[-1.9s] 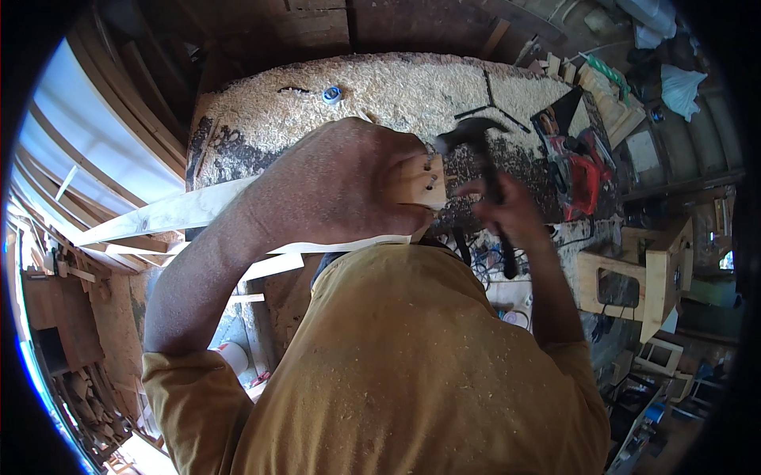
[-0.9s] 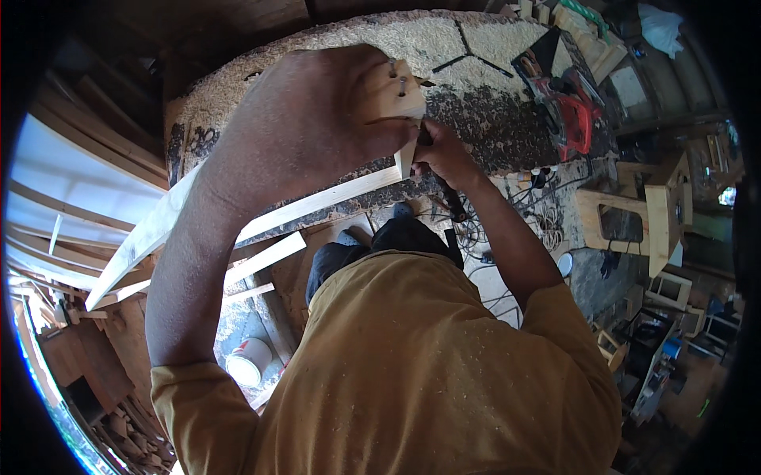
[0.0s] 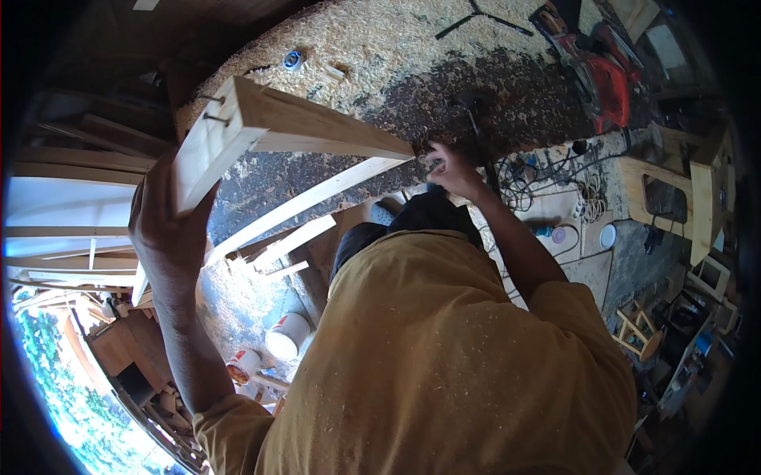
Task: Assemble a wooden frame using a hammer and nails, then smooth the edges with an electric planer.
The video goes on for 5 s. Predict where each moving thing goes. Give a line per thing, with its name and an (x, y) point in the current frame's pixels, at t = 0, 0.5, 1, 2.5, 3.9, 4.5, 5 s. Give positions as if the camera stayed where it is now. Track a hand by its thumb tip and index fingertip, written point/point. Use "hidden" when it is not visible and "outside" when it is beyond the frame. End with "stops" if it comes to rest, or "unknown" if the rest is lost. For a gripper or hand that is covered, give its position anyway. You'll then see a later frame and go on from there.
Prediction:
light wooden frame: (315, 194) (290, 223) (327, 257) (257, 170) (305, 135) stops
claw hammer with black handle: (478, 133) (478, 133) (478, 133) (481, 99) (390, 50) (392, 59) (389, 66)
left hand: (213, 188)/(179, 150) (198, 126)/(179, 98) (302, 97)/(292, 93) (375, 104)/(349, 103) (403, 111)/(372, 106) stops
right hand: (429, 174)/(428, 145) (415, 193)/(416, 176) (457, 233)/(457, 213) (500, 117)/(496, 109) (423, 47)/(408, 48) (421, 37)/(410, 36) (426, 46)/(414, 45)

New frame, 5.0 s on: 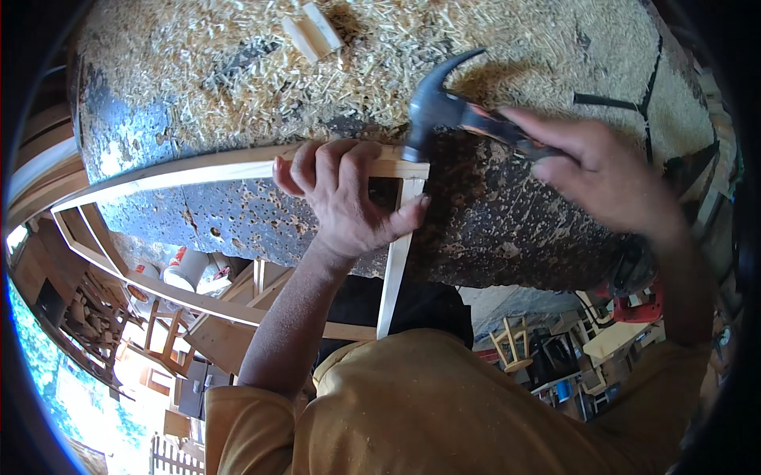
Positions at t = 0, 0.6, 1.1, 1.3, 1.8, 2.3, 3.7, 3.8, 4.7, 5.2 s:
light wooden frame: (226, 166) (230, 166) (238, 164) (235, 165) (234, 171) (197, 170) (183, 362) (148, 358) outside outside
claw hammer with black handle: (482, 121) (493, 105) (577, 18) (493, 93) (474, 122) (496, 112) (465, 49) (535, 170) hidden hidden
left hand: (427, 190)/(375, 143) (430, 200)/(380, 150) (429, 201)/(379, 152) (426, 199)/(377, 149) (430, 197)/(380, 149) (442, 196)/(387, 141) (165, 375)/(134, 367) (122, 397)/(91, 359) unknown
right hand: (569, 120)/(545, 79) (553, 133)/(524, 89) (585, 85)/(561, 49) (568, 114)/(544, 76) (559, 109)/(547, 102) (548, 155)/(524, 109) (451, 76)/(467, 85) (490, 239)/(503, 220) unknown

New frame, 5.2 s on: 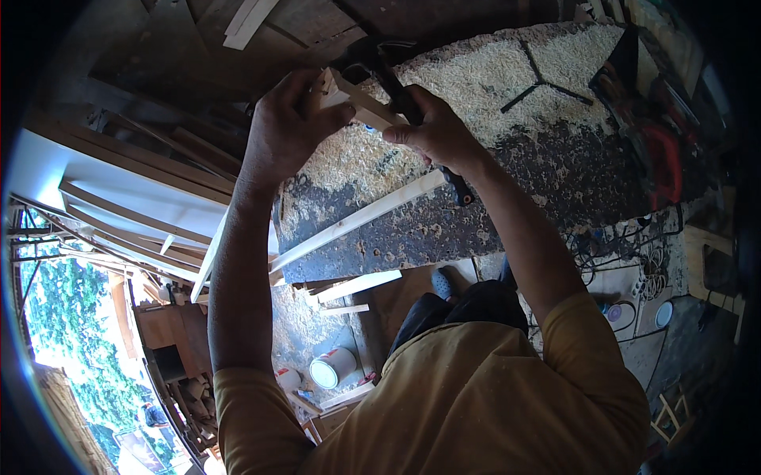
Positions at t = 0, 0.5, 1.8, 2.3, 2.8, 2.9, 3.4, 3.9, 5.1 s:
light wooden frame: (333, 232) (345, 223) (279, 182) (285, 177) (283, 179) (283, 182) (283, 184) (287, 179) (346, 218)
claw hammer with black handle: (404, 101) (408, 96) (369, 31) hidden outside outside hidden hidden (550, 191)
left hand: (349, 112)/(327, 80) (356, 104)/(335, 63) (373, 109)/(345, 87) (373, 110)/(345, 82) (376, 110)/(347, 85) (375, 115)/(344, 92) (373, 114)/(340, 112) (373, 112)/(339, 108) (345, 92)/(330, 88)
right hand: (384, 138)/(395, 116) (386, 126)/(399, 108) (406, 18)/outside unknown

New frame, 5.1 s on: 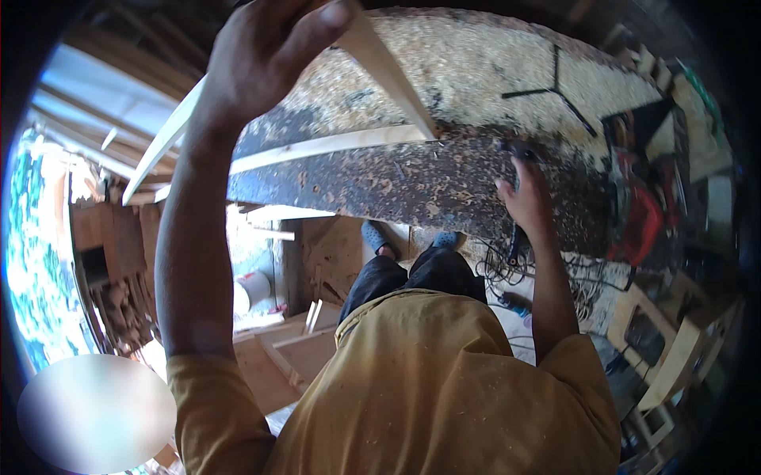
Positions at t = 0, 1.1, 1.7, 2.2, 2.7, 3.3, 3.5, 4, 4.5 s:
light wooden frame: (297, 150) (342, 127) (265, 160) (261, 152) (299, 184) (325, 171) (328, 167) (368, 138) (368, 138)
left hand: (354, 8)/outside (337, 351)/(340, 353) (173, 194)/(149, 186) (155, 188)/(165, 179) (182, 216)/(186, 201) (284, 184)/(292, 201) (278, 187)/(289, 203) (298, 263)/(296, 264) (456, 173)/(458, 148)
right hand: (499, 183)/(518, 153) (471, 53)/(476, 43) (452, 74)/(454, 60) (517, 139)/(533, 123) (505, 126)/(507, 124) (374, 351)/(376, 349) (374, 343)/(377, 336) (389, 329)/(391, 324) (450, 301)/(449, 304)

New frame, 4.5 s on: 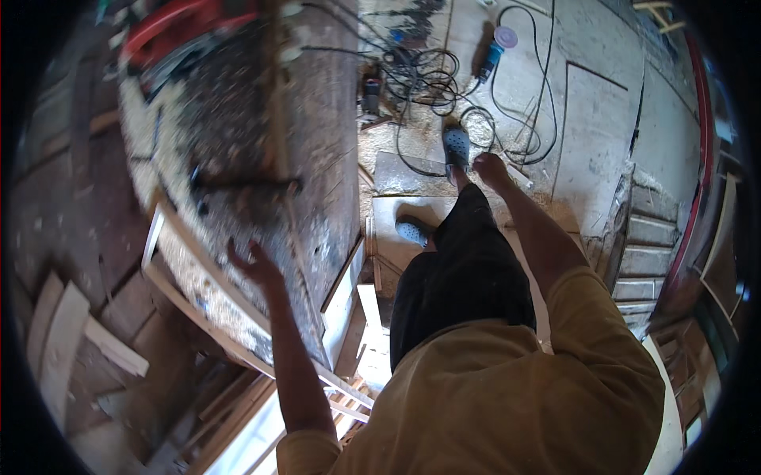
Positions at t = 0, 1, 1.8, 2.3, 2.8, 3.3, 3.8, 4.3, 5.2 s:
light wooden frame: (232, 297) (232, 297) (232, 297) (232, 297) (305, 360) (295, 312) (257, 391) (248, 381) (200, 417)
claw hammer with black handle: (240, 184) (240, 184) (240, 184) (224, 226) (215, 254) (330, 250) (151, 148) (89, 205) (118, 364)
metal nail punch with disc head: hidden (446, 170) (317, 318) (348, 377) (315, 391) (267, 353) (271, 414) (244, 431) (172, 467)
left hand: (249, 241)/(231, 238) (278, 220)/(270, 210) (325, 326)/(319, 315) (346, 376)/(346, 371) (314, 389)/(314, 386) (274, 352)/(270, 351) (271, 411)/(248, 401) (274, 432)/(260, 432) (165, 460)/(152, 445)
right hand: (470, 169)/(476, 169) (441, 168)/(446, 168) (276, 212)/(269, 200) (251, 136)/(245, 126) (230, 243)/(230, 234) (335, 235)/(340, 236) (155, 138)/(150, 112) (49, 206)/(53, 207) (140, 347)/(126, 331)

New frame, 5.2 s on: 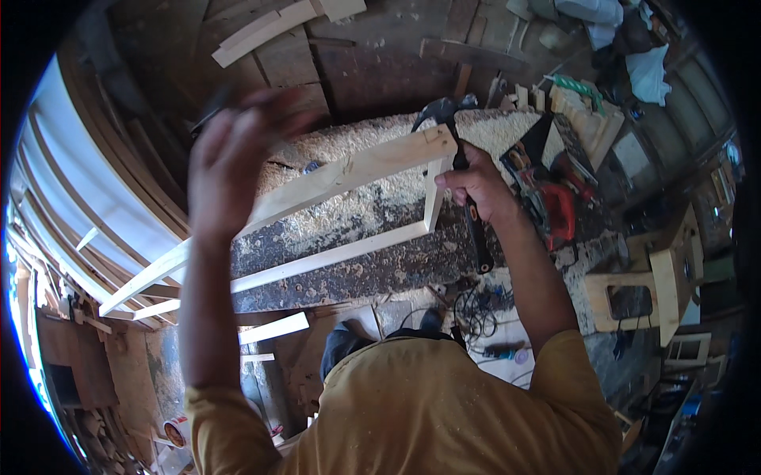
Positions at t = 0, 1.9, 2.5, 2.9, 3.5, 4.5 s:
light wooden frame: (285, 199) (270, 210) (270, 210) (270, 210) (270, 210) (279, 225)
claw hammer with black handle: (461, 166) hidden (700, 97) (517, 17) (583, 64) (605, 110)
metal nail punch with disc head: (212, 116) (447, 74) (436, 82) (429, 88) (457, 89) (219, 231)
left hand: (250, 114)/(273, 97) (464, 99)/(463, 104) (461, 110)/(460, 115) (451, 117)/(450, 122) (468, 112)/(468, 117) (224, 261)/(220, 246)
right hand: (438, 181)/(437, 158) (558, 3)/(574, 25) (670, 62)/(672, 62) (541, 27)/(546, 12) (543, 49)/(553, 41) (590, 81)/(585, 79)

